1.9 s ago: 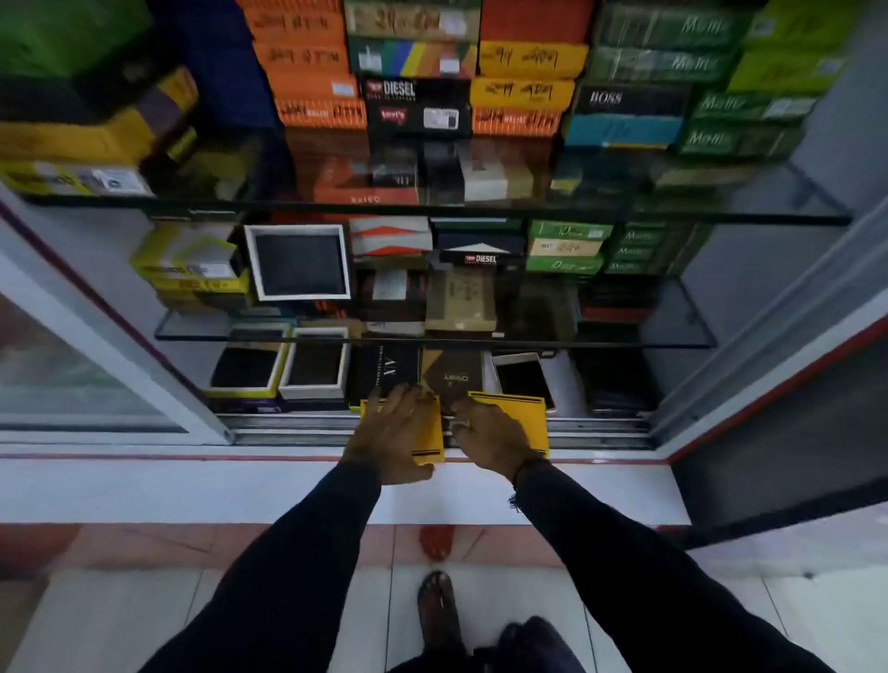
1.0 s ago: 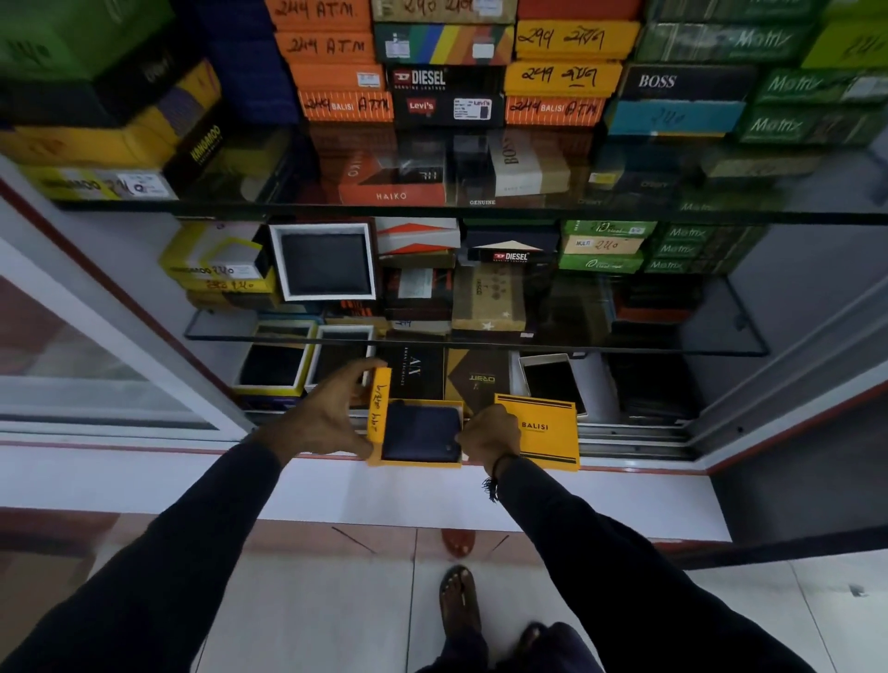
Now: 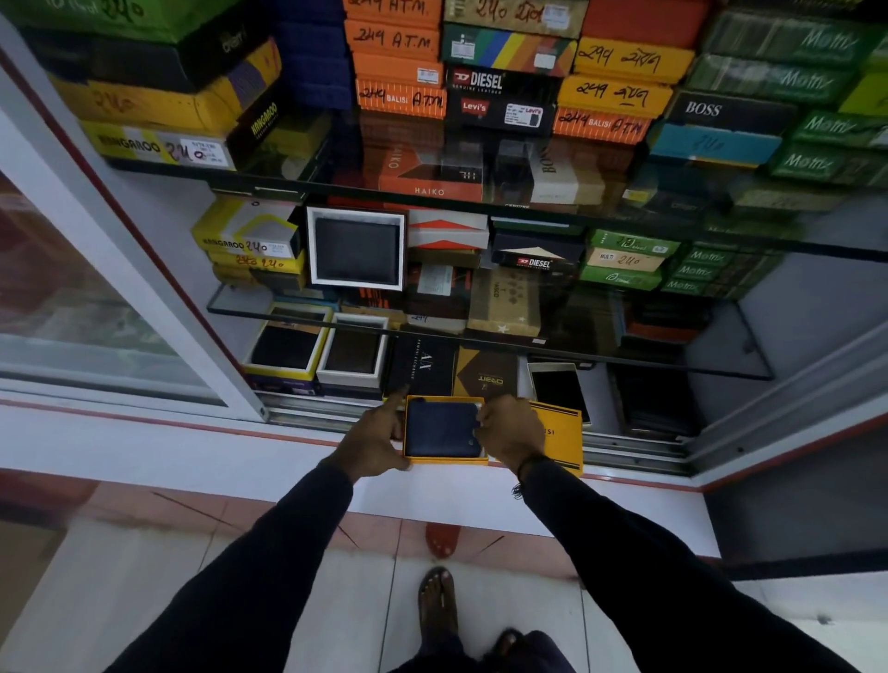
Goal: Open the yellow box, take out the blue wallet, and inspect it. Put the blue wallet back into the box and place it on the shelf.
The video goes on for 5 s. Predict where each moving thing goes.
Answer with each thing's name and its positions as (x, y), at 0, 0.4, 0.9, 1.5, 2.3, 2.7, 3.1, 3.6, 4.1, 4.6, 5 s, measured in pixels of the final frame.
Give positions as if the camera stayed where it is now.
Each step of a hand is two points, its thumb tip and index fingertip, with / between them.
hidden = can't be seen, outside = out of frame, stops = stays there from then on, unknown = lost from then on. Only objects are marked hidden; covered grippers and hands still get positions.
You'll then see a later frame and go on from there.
yellow wallet box: (445, 430) (449, 432) (467, 475) (467, 475) (467, 475) (467, 475) (467, 475) (467, 475) (467, 475) (467, 475) (453, 438)
blue zip wallet: (444, 429) (443, 429) (462, 406) (486, 409) (456, 409) (456, 412) (445, 411) (457, 419) (489, 437) (449, 426) (442, 429)
left hand: (414, 472)/(410, 387) (415, 474)/(413, 402) (426, 445)/(428, 394) (449, 409)/(452, 413) (414, 399)/(447, 415) (414, 408)/(419, 413) (417, 432)/(425, 421) (414, 432)/(432, 423) (446, 465)/(454, 410) (421, 427)/(419, 424) (417, 421)/(412, 426)
right hand: (476, 427)/(481, 424) (443, 414)/(464, 417) (484, 397)/(489, 390) (511, 407)/(489, 409) (460, 434)/(450, 419) (499, 415)/(495, 407) (426, 431)/(424, 430) (525, 414)/(511, 406) (505, 413)/(484, 420) (468, 411)/(477, 416) (458, 424)/(476, 418)

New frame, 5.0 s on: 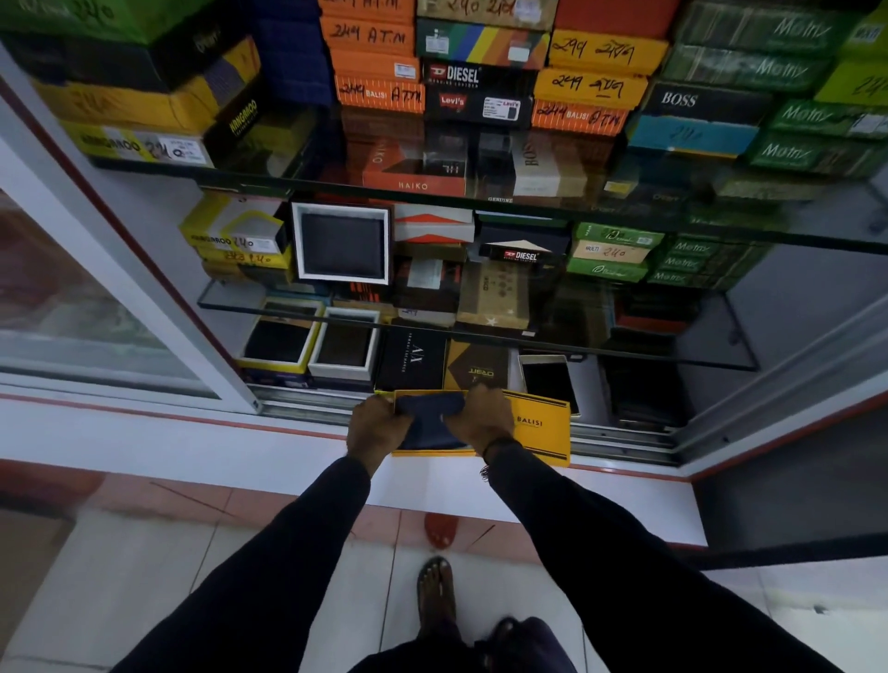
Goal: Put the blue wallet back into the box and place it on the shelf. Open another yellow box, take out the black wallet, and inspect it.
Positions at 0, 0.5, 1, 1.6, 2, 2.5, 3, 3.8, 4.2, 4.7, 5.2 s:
yellow wallet box: (431, 427) (430, 402) (482, 248) (477, 249) stops
blue zip wallet: (430, 420) (433, 382) (476, 253) stops
yellow wallet box: (533, 427) (533, 427) (533, 427) (533, 427) (533, 427) (532, 426) (526, 431) (475, 431) (477, 434) (477, 441) (477, 441)
black zip wallet: hidden hidden hidden hidden hidden hidden (543, 434) (472, 430) (467, 425) (487, 402) (483, 387)
left hand: (406, 412)/(401, 418) (401, 377)/(394, 368) (447, 243)/(439, 237) (442, 243)/(427, 241) (465, 303)/(458, 289) (555, 483)/(566, 398) (540, 456)/(546, 371) (449, 475)/(450, 395) (447, 464)/(447, 405) (463, 429)/(466, 393) (443, 392)/(461, 402)
right hand: (447, 415)/(465, 409) (458, 378)/(475, 372) (500, 250)/(525, 239) (516, 245)/(525, 240) (571, 303)/(564, 303) (580, 435)/(569, 443) (558, 439)/(561, 445) (503, 433)/(513, 433) (474, 410)/(495, 412) (518, 392)/(513, 394) (497, 408)/(489, 400)

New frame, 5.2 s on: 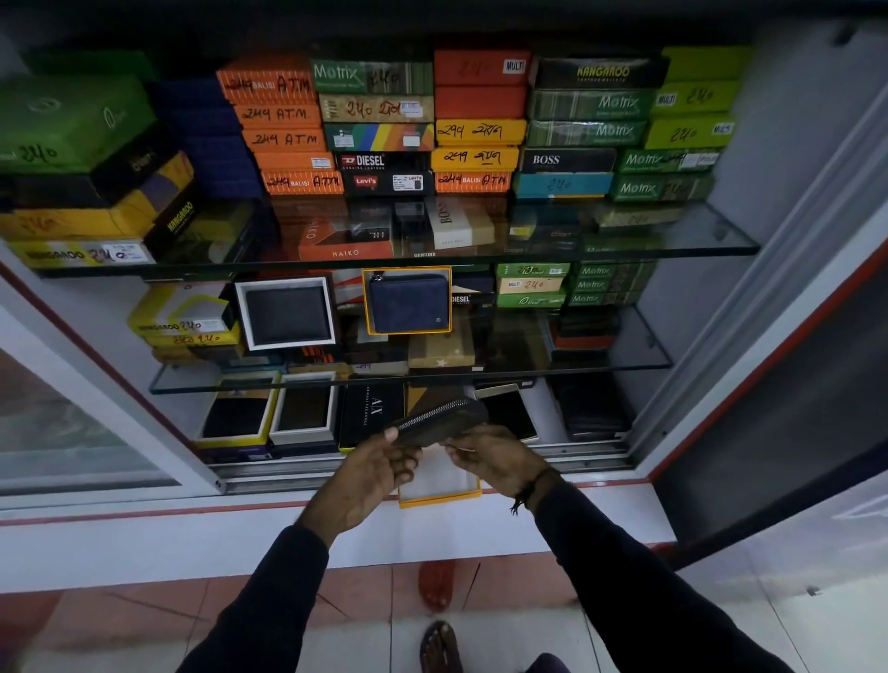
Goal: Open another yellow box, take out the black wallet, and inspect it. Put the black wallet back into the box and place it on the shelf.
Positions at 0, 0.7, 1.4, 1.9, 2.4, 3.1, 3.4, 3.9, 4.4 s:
yellow wallet box: (438, 476) (438, 476) (438, 476) (438, 476) (438, 476) (438, 476) (438, 476) (445, 458) (523, 326)
black zip wallet: (438, 423) (395, 448) (401, 428) (403, 447) (443, 454) (446, 448) (438, 465) (446, 456) (518, 326)
left hand: (399, 434)/(419, 441) (388, 465)/(398, 459) (356, 444)/(372, 436) (367, 461)/(378, 445) (409, 484)/(407, 433) (415, 473)/(415, 448) (418, 463)/(411, 466) (425, 458)/(415, 456) (495, 328)/(481, 321)
right hand: (452, 440)/(444, 435) (393, 454)/(397, 446) (449, 410)/(437, 418) (467, 424)/(456, 419) (460, 427)/(444, 434) (478, 448)/(467, 431) (460, 461)/(468, 457) (467, 449)/(482, 451) (545, 323)/(558, 323)

